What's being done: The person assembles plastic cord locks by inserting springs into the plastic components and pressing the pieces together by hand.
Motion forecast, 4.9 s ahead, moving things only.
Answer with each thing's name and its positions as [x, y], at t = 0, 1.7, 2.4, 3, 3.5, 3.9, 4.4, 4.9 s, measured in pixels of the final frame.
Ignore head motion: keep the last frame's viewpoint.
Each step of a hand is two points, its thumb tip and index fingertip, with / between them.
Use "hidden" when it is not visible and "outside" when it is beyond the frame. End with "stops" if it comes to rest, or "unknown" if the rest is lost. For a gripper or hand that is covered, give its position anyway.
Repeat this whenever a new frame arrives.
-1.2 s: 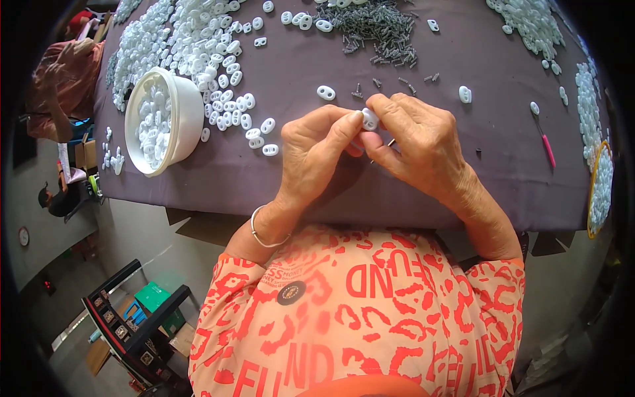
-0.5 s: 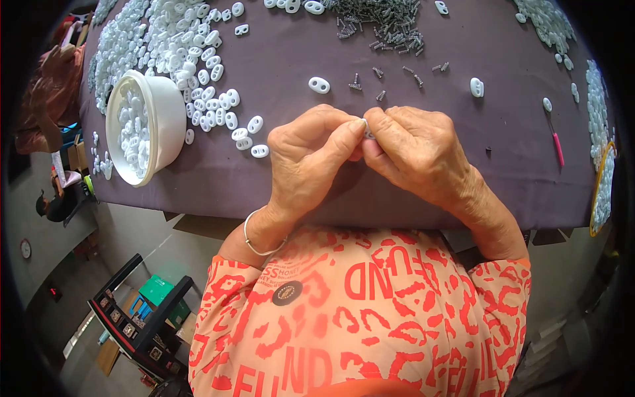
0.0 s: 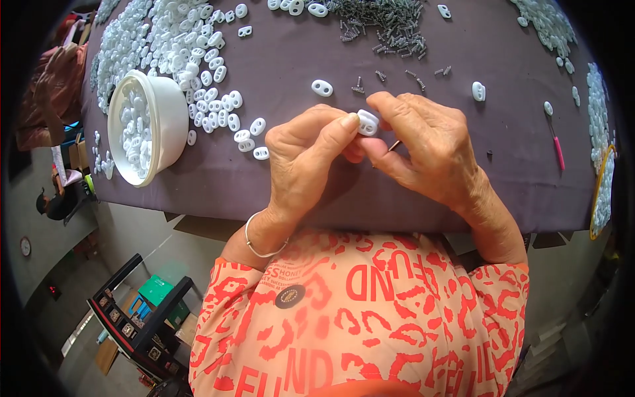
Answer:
white oval two-hole cord lock: [367, 123] [373, 151] [372, 161] [373, 155] [381, 126] hidden hidden hidden
left hand: [349, 121]/[362, 128] [354, 148]/[357, 155] [356, 156]/[356, 159] [358, 153]/[360, 157] [364, 126]/[368, 134] [128, 133]/[139, 130] [212, 129]/[198, 129] [328, 94]/[319, 80]
right hand: [377, 136]/[377, 105] [374, 156]/[374, 130] [378, 166]/[374, 146] [377, 159]/[375, 139] [403, 139]/[393, 90] [403, 120]/[390, 90] [391, 105]/[379, 85] [396, 99]/[389, 83]

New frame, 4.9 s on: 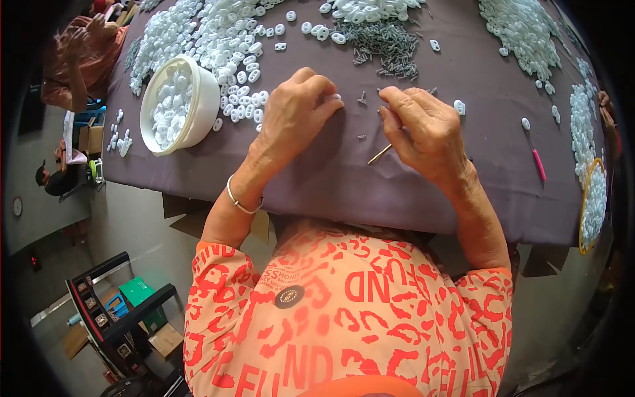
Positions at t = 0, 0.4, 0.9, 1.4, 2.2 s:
right hand: [389, 107]/[384, 91] [402, 97]/[398, 86] [396, 107]/[386, 93] [379, 134]/[366, 117] [294, 40]/[296, 34]

